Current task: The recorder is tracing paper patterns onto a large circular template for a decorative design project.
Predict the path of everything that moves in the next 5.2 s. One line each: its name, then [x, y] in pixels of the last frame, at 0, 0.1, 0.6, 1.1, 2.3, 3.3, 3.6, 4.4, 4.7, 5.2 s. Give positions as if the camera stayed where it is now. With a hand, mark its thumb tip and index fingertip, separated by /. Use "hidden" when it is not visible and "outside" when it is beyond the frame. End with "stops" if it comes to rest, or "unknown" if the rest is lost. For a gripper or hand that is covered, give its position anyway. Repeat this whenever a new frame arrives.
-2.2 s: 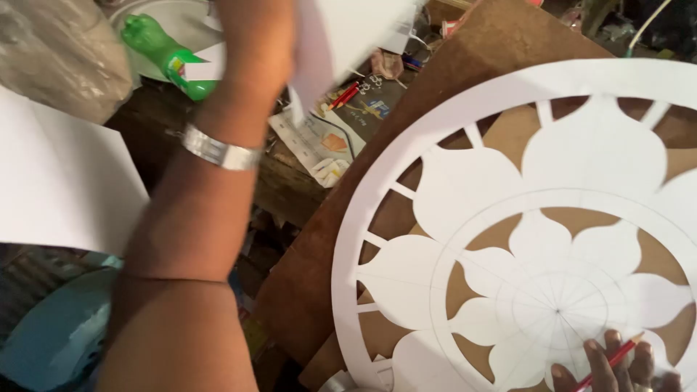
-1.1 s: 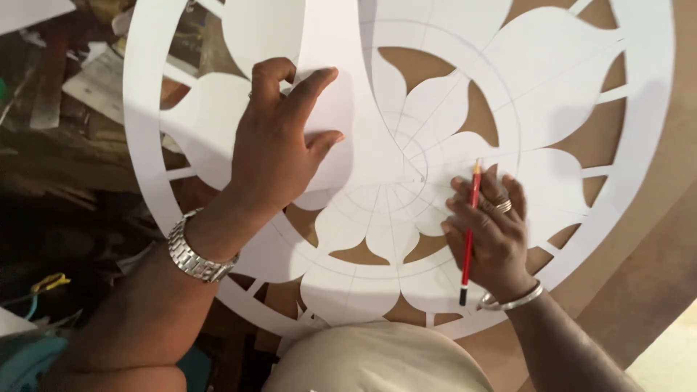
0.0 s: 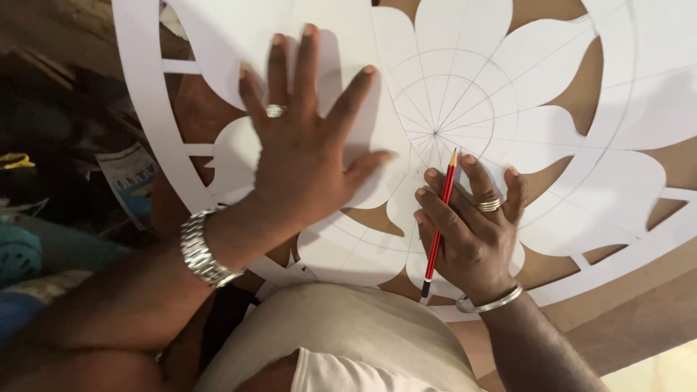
red pencil: [439, 225] [436, 225] [438, 225] [435, 225] hidden [433, 224] [434, 224] [495, 251] [480, 265] [477, 265]
curved white paper pattern piece: [343, 109] [347, 107] [351, 105] [349, 111] [352, 112] stops
left hand: [379, 148]/[365, 71] [393, 164]/[370, 72] [402, 167]/[373, 64] [396, 173]/[384, 79] [388, 177]/[390, 78] [394, 177]/[390, 77] [392, 180]/[388, 78] [403, 174]/[387, 77] stops

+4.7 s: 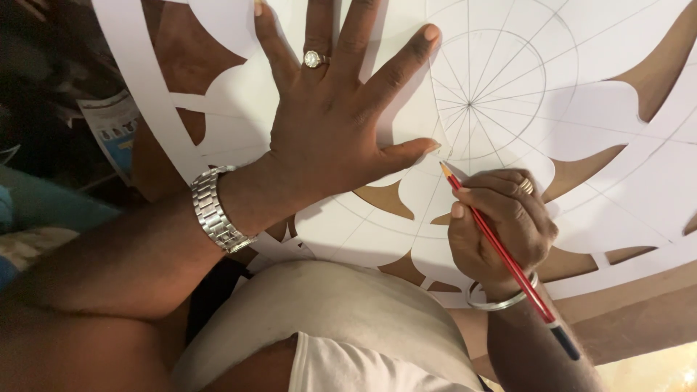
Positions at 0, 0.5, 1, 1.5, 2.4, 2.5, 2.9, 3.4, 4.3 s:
right hand: [452, 192]/[467, 188] [449, 189]/[464, 185] [454, 189]/[465, 187] [468, 193]/[476, 189] [467, 190]/[476, 184] stops

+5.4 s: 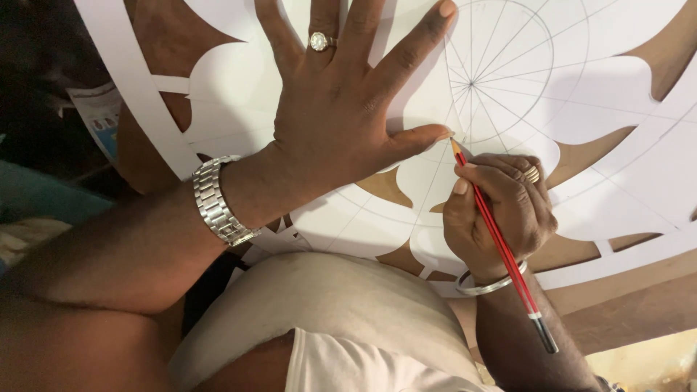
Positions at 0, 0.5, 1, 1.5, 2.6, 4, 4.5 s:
red pencil: [503, 244] [502, 243] [511, 245] [518, 250] [501, 246] [494, 244] [495, 243]
left hand: [447, 135]/[444, 11] [444, 136]/[442, 15] [447, 133]/[445, 11] [431, 134]/[435, 10] [428, 135]/[428, 16] [412, 137]/[433, 10] [415, 134]/[435, 8]
right hand: [464, 167]/[470, 166] [465, 165]/[471, 167] [463, 167]/[472, 168] [478, 175]/[488, 172] [462, 172]/[472, 170] [454, 168]/[460, 167] [453, 165]/[459, 170]

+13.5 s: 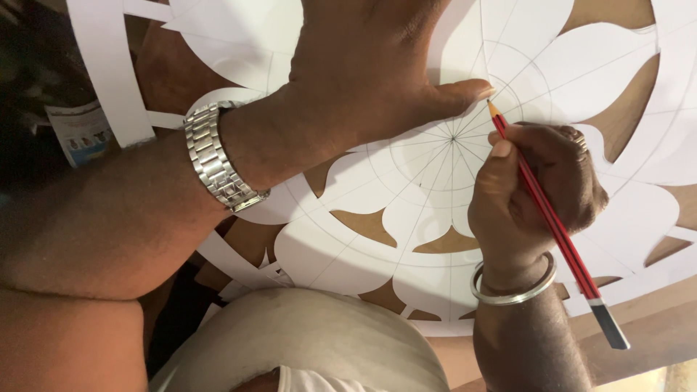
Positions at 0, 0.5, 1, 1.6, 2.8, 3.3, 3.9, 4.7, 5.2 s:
red pencil: [555, 223] [557, 224] [577, 234] [571, 226] [536, 210] [540, 211] [539, 231] [423, 236] [429, 234]
curved white paper pattern piece: hidden hidden [413, 66] [372, 148] [372, 168] [378, 196] [397, 158] [367, 146] [372, 139]
right hand: [510, 130]/[513, 140] [512, 133]/[514, 142] [532, 150]/[536, 150] [558, 162]/[562, 148] [513, 144]/[513, 137] [516, 148]/[524, 139] [524, 192]/[536, 167] [398, 216]/[406, 194] [400, 213]/[415, 191]

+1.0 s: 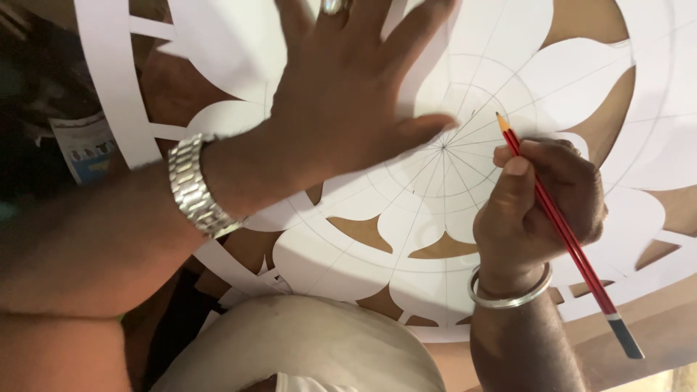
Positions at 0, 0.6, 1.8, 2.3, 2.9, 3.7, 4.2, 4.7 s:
red pencil: [567, 234] [563, 226] [527, 210] [532, 212] [532, 231] [419, 237] [425, 235] [417, 255]
curved white paper pattern piece: [403, 71] [367, 151] [366, 171] [373, 199] [384, 164] [362, 149] [366, 143] [380, 144]
left hand: [445, 124]/outside [380, 235]/[412, 153] [380, 229]/[379, 137] [361, 203]/[355, 150] [280, 208]/[267, 213] [251, 61]/[279, 40] [384, 227]/[425, 126] [396, 220]/[423, 119]
right hand: [522, 152]/[527, 152] [548, 164]/[552, 149] [503, 146]/[504, 138] [507, 149]/[515, 141] [517, 193]/[529, 167] [394, 217]/[401, 195] [396, 214]/[410, 193] [393, 232]/[405, 216]

